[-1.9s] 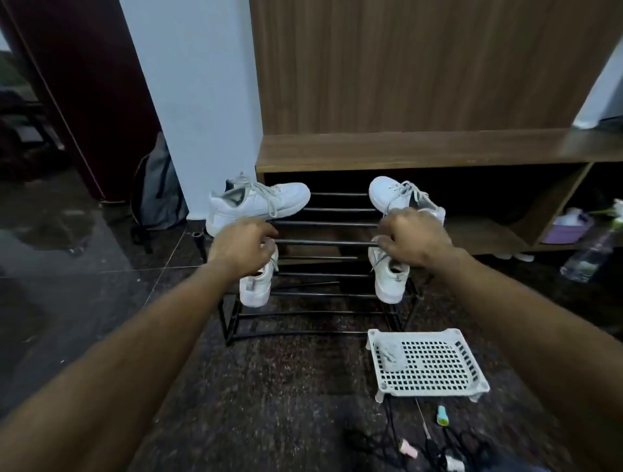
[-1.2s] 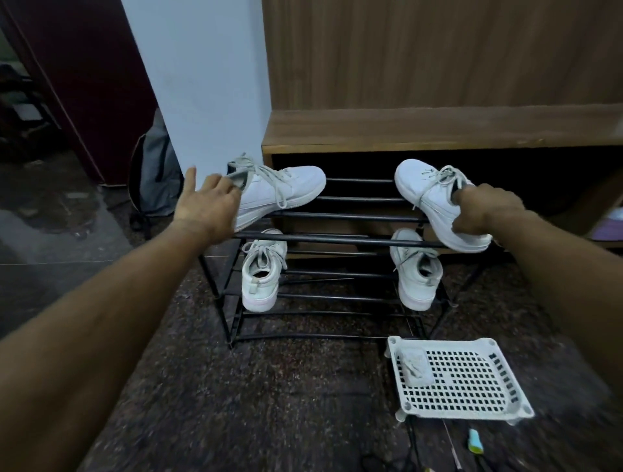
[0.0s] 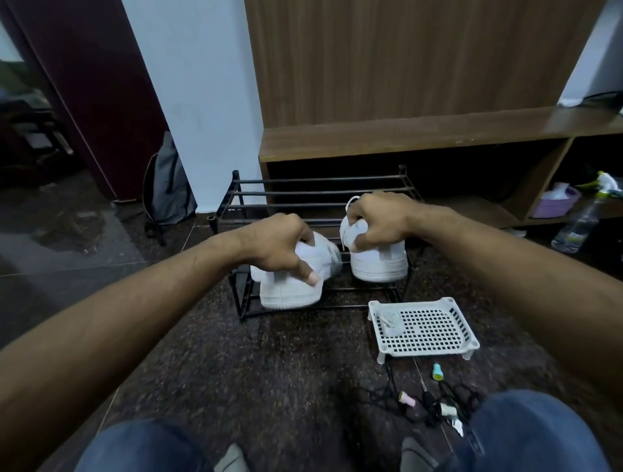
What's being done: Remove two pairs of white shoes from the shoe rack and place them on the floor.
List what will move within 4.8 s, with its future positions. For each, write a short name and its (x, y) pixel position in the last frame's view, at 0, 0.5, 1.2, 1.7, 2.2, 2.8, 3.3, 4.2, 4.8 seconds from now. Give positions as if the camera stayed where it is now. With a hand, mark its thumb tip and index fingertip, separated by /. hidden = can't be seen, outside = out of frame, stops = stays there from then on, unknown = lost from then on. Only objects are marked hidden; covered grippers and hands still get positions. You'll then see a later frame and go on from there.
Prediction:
white sneaker with black insole: (297, 272) (299, 350) (317, 341) (319, 350) stops
white sneaker with black insole: (375, 248) (367, 341) (354, 339) (354, 346) stops
off-white sneaker with pink insole: (267, 251) (267, 251) (267, 251) (267, 251) (269, 245) (274, 259) (270, 300) (251, 348) (251, 352)
off-white sneaker with pink insole: (383, 245) (383, 245) (383, 245) (383, 245) (380, 239) (378, 250) (317, 304) (280, 339) (283, 343)
left hand: (320, 281)/(303, 253) (322, 357)/(310, 328) (325, 376)/(328, 363) (311, 285)/(317, 279) (271, 265)/(265, 249) (277, 278)/(273, 269) (269, 314)/(265, 301) (250, 381)/(254, 377) (288, 382)/(293, 375)
right hand: (351, 248)/(359, 231) (347, 341)/(349, 325) (352, 367)/(353, 362) (365, 278)/(366, 277) (382, 262)/(387, 242) (379, 257)/(383, 249) (311, 297)/(312, 283) (285, 369)/(282, 368) (326, 377)/(322, 370)

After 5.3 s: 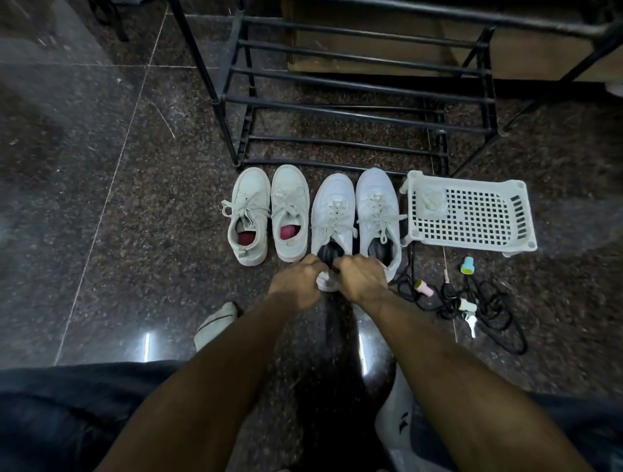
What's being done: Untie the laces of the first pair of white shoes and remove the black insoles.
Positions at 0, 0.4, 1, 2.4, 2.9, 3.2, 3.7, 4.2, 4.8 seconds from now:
white sneaker with black insole: (332, 229) (324, 290) (324, 295) (324, 298) (323, 294) (324, 294) (324, 295) stops
black insole: (330, 253) (323, 331) (323, 339) (326, 346) stops
left hand: (315, 284)/(327, 269) (308, 337)/(314, 338) (329, 299)/(317, 312) (296, 221)/(297, 222) (311, 312)/(317, 307) (321, 309)/(323, 307) (316, 312)/(326, 311) (324, 319)/(330, 312) (301, 264)/(302, 265)
right hand: (339, 274)/(337, 270) (335, 345)/(331, 346) (338, 325)/(342, 321) (338, 325)/(347, 317) (328, 315)/(323, 304) (334, 314)/(326, 313) (340, 313)/(329, 314) (332, 312)/(326, 315) (331, 316)/(329, 316)

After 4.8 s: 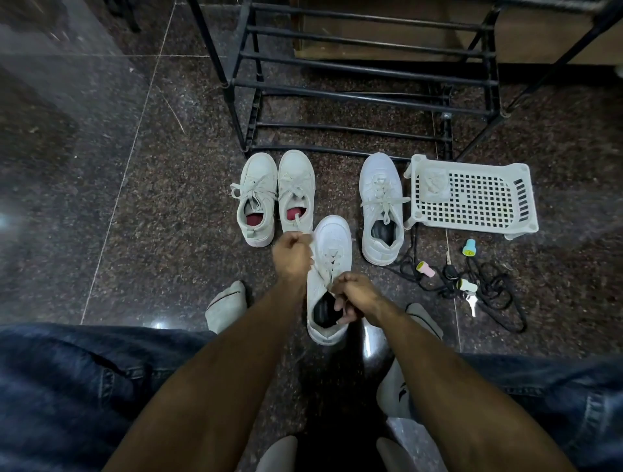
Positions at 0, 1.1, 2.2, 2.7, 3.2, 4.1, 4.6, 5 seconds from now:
left hand: (307, 242)/(308, 242) (334, 287)/(324, 294) (303, 261)/(298, 254) (332, 301)/(323, 284) (315, 291)/(313, 280) (312, 291)/(312, 277) (318, 310)/(325, 298) (319, 297)/(316, 294)
right hand: (335, 291)/(333, 291) (351, 229)/(358, 236) (387, 270)/(393, 258) (343, 304)/(347, 296) (359, 296)/(359, 291) (363, 298)/(362, 289) (354, 299)/(348, 287) (348, 305)/(341, 297)

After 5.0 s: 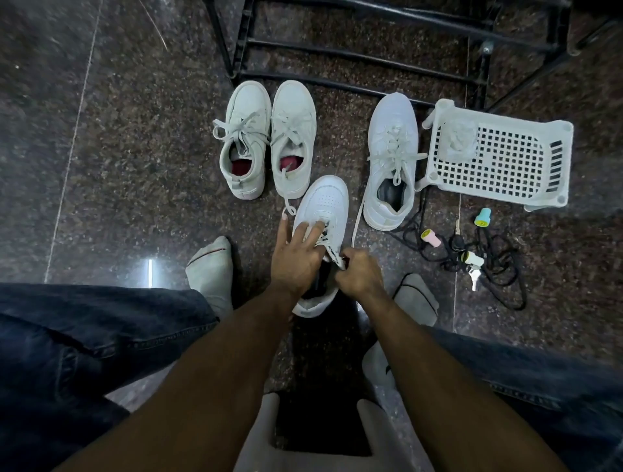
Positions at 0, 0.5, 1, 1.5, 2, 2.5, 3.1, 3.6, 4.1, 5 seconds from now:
black insole: (321, 281) (321, 281) (321, 281) (332, 267) (330, 276) (329, 286) (339, 306) (349, 338) (347, 335) (416, 282)
left hand: (311, 262)/(308, 259) (328, 239)/(324, 236) (330, 239)/(330, 240) (334, 241)/(336, 240) (332, 241)/(332, 242) (331, 249)/(330, 252) (332, 252)/(331, 255) (329, 261)/(320, 254) (327, 274)/(309, 283) (328, 300)/(316, 303)
right hand: (342, 274)/(335, 264) (351, 264)/(350, 249) (329, 283)/(345, 265) (336, 269)/(335, 264) (335, 266)/(334, 271) (333, 279)/(326, 275) (347, 283)/(350, 282) (332, 299)/(356, 269) (343, 315)/(356, 289) (410, 236)/(419, 222)

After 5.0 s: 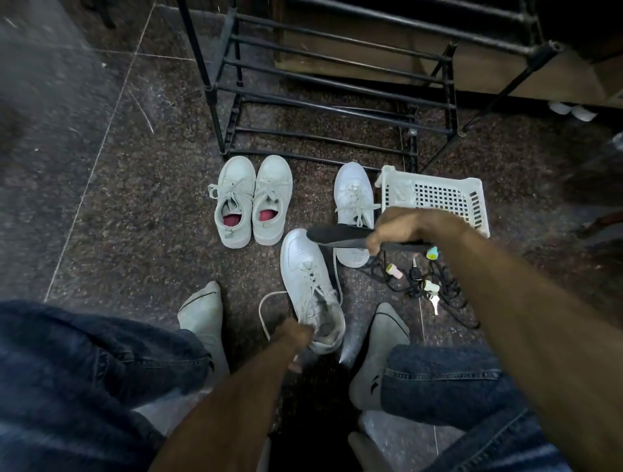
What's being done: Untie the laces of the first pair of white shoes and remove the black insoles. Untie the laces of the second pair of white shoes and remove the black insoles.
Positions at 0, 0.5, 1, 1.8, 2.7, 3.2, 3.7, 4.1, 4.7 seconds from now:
white sneaker with black insole: (311, 288) (311, 235) (315, 196) (315, 203) stops
white sneaker with black insole: (353, 210) (353, 210) (353, 210) (355, 211) (346, 282) stops
black insole: (358, 236) (357, 210) (338, 224) (295, 285) (332, 282) stops
left hand: (312, 329)/(302, 335) (296, 254)/(292, 257) (297, 228)/(295, 217) (284, 291)/(283, 290) (338, 286)/(339, 285) (340, 292)/(341, 294) (337, 287)/(339, 287) (354, 287)/(349, 287) (339, 270)/(339, 273)
right hand: (370, 255)/(377, 247) (349, 265)/(360, 247) (322, 290)/(342, 279) (354, 250)/(363, 228) (354, 309)/(352, 310) (354, 293)/(353, 284) (355, 293)/(355, 295) (360, 295)/(363, 293) (366, 289)/(368, 296)

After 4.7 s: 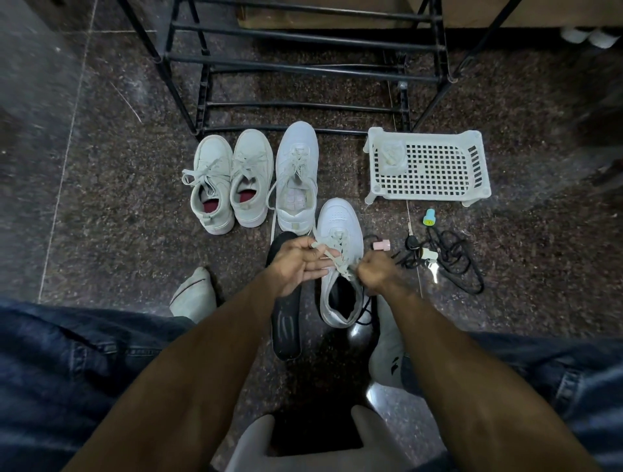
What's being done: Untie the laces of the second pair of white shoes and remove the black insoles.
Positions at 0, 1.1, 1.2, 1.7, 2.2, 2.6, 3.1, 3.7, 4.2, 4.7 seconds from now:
left hand: (324, 249)/(324, 252) (331, 270)/(335, 268) (333, 271)/(336, 270) (309, 211)/(315, 208) (325, 278)/(333, 276) (329, 274)/(335, 270) (333, 244)/(333, 249) (286, 232)/(286, 228) (290, 219)/(292, 196) (323, 265)/(309, 258)
right hand: (356, 265)/(359, 272) (354, 280)/(351, 274) (343, 281)/(350, 274) (352, 280)/(354, 271) (348, 272)/(342, 267) (351, 272)/(345, 273) (357, 239)/(362, 244) (386, 206)/(391, 190) (416, 185)/(420, 162) (328, 282)/(342, 270)

